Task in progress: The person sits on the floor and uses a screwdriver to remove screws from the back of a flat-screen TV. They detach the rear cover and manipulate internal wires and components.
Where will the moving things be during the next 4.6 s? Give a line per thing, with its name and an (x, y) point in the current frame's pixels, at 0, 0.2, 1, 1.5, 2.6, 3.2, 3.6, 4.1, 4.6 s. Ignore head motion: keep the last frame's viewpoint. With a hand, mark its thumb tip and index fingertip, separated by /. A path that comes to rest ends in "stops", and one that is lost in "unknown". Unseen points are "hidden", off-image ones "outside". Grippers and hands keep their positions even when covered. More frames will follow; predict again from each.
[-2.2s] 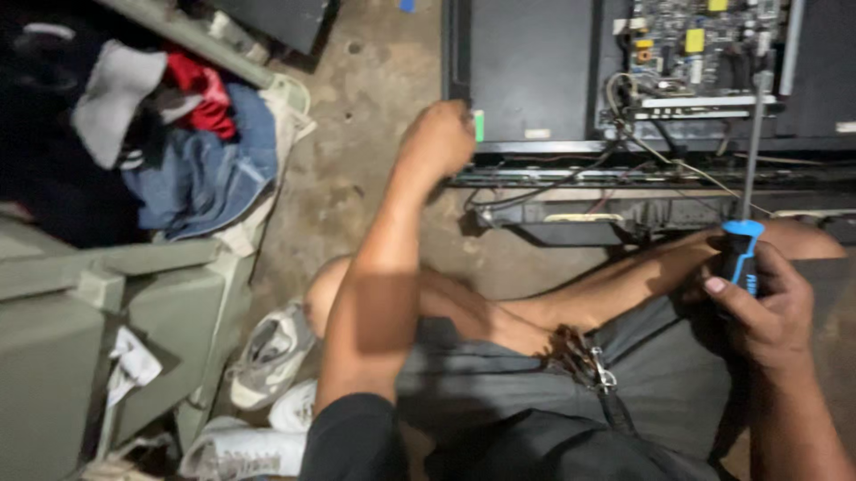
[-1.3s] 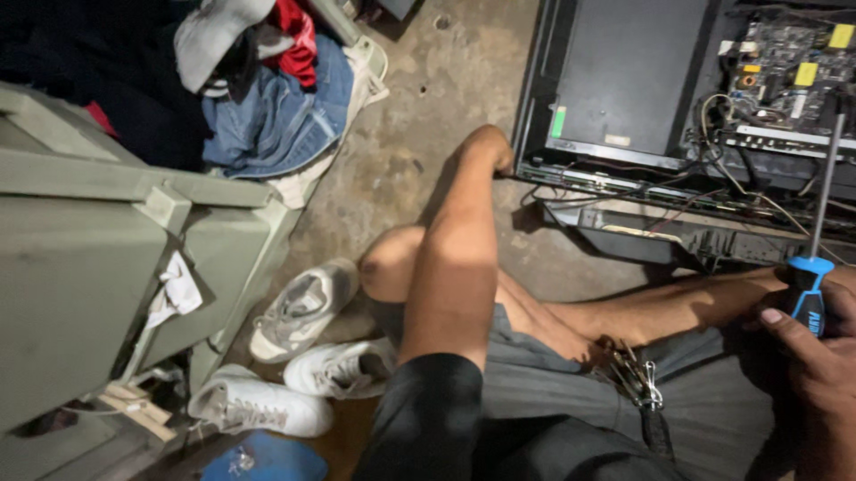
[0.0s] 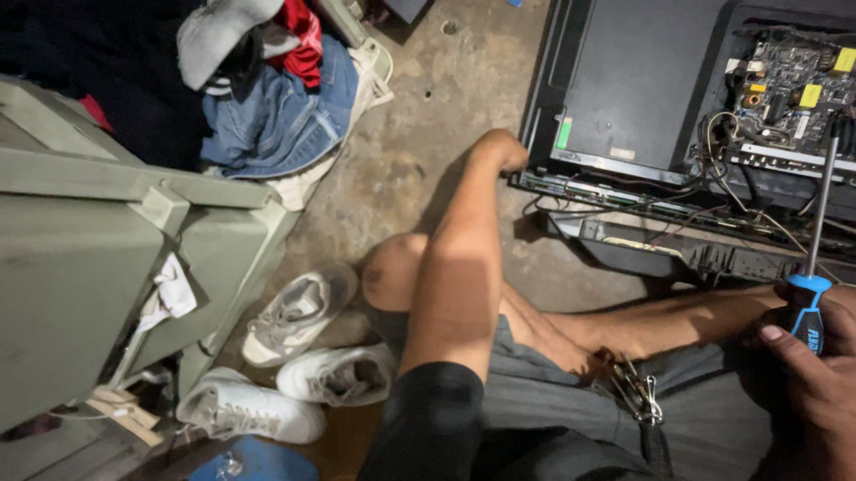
blue and black screwdriver: (808, 286) (804, 286) (800, 286) (808, 285) (808, 289) (805, 289) (800, 283) (815, 283) (835, 289)
left hand: (519, 165)/(513, 164) (526, 181)/(514, 172) (530, 184)/(511, 170) (517, 183)/(505, 170) (521, 179)/(505, 169) (519, 152)/(516, 148) (527, 146)/(517, 140) (536, 137)/(529, 129) (559, 108)/(568, 106)
right hand: (768, 328)/(782, 305) (767, 332)/(781, 308) (764, 329)/(785, 304) (770, 329)/(785, 300) (773, 336)/(786, 305) (771, 337)/(787, 311) (765, 329)/(784, 308) (782, 331)/(801, 311) (798, 336)/(805, 304)

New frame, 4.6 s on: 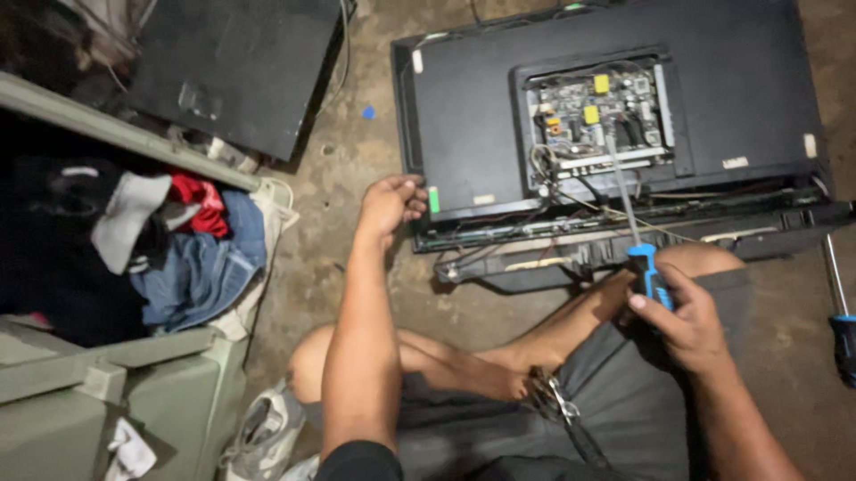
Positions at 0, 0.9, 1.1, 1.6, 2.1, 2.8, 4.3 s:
blue and black screwdriver: (642, 254) hidden hidden hidden (537, 38) outside hidden
left hand: (412, 184)/(421, 180) (273, 368)/(281, 356) (290, 354)/(298, 343) (340, 329)/(348, 320) (313, 272)/(316, 266) (589, 114)/(592, 110) outside
right hand: (634, 299)/(633, 272) outside (752, 299)/(805, 253) (546, 183)/(573, 115) (553, 52)/(565, 10) outside unknown

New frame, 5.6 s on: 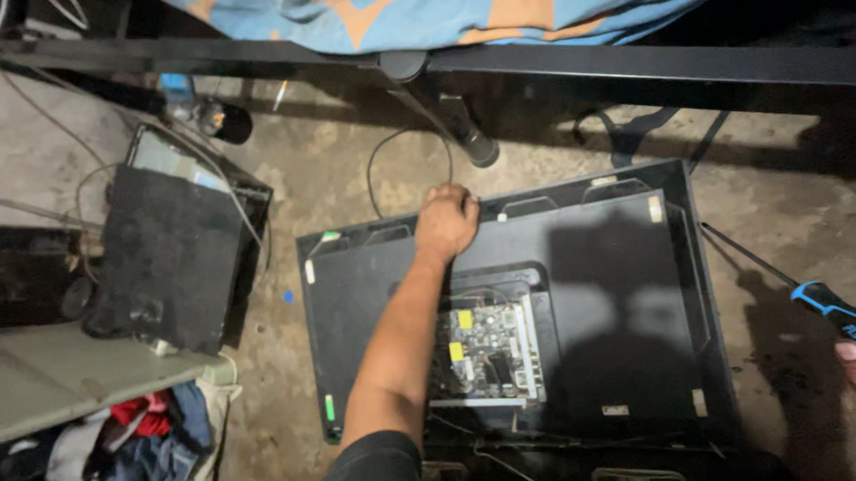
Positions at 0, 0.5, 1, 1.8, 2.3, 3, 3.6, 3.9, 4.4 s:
blue and black screwdriver: (805, 291) (802, 287) (798, 282) (828, 305) (838, 313) (848, 397) outside outside outside
left hand: (476, 198)/(466, 197) (473, 186)/(463, 197) (475, 185)/(462, 188) (494, 182)/(477, 180) (492, 182)/(475, 176) (514, 272)/(488, 229) (634, 477)/(637, 460) (644, 471)/(636, 464) (634, 471)/(630, 465)

